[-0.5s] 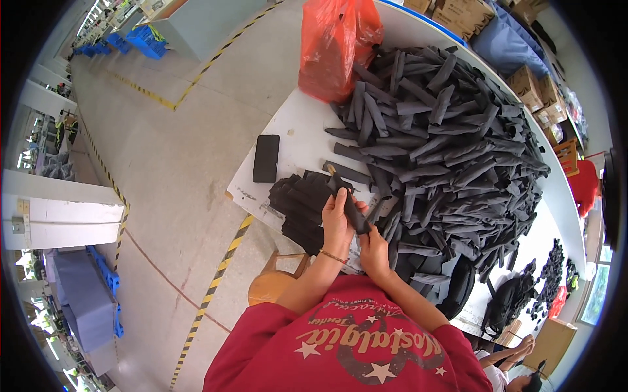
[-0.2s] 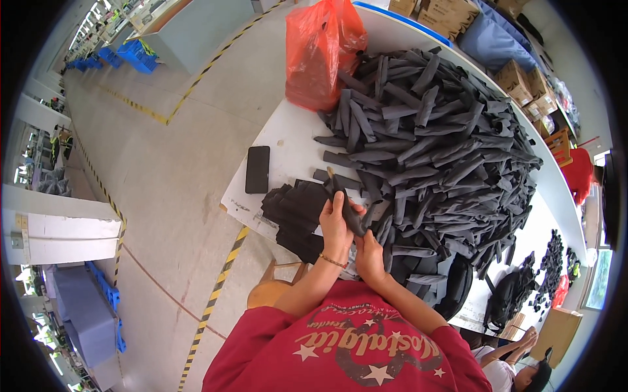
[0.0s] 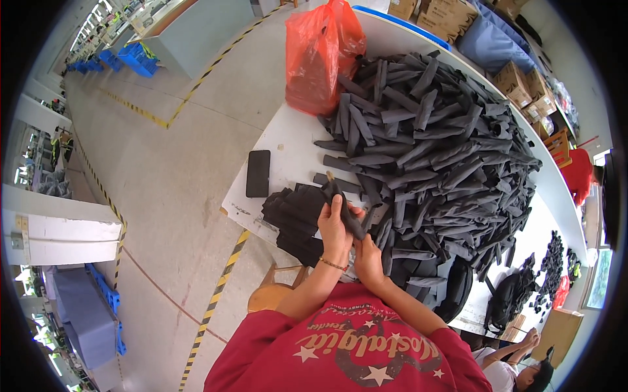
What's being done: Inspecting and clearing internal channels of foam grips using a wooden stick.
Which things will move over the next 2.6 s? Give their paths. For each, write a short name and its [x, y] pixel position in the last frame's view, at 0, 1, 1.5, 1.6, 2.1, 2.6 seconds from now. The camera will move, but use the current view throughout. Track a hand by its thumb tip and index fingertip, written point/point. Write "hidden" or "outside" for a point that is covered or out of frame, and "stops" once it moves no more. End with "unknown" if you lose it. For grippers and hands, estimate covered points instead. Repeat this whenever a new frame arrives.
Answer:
wooden stick: [346, 211] [366, 221] [367, 175] [369, 148] [398, 115] [383, 210]
left hand: [336, 194]/[342, 202] [299, 184]/[312, 188] [370, 224]/[372, 230] [365, 222]/[369, 234] [334, 229]/[332, 227] [340, 222]/[338, 218]
right hand: [357, 240]/[359, 239] [371, 253]/[376, 246] [375, 207]/[382, 214] [376, 186]/[384, 196] [391, 146]/[400, 142] [393, 236]/[396, 231]

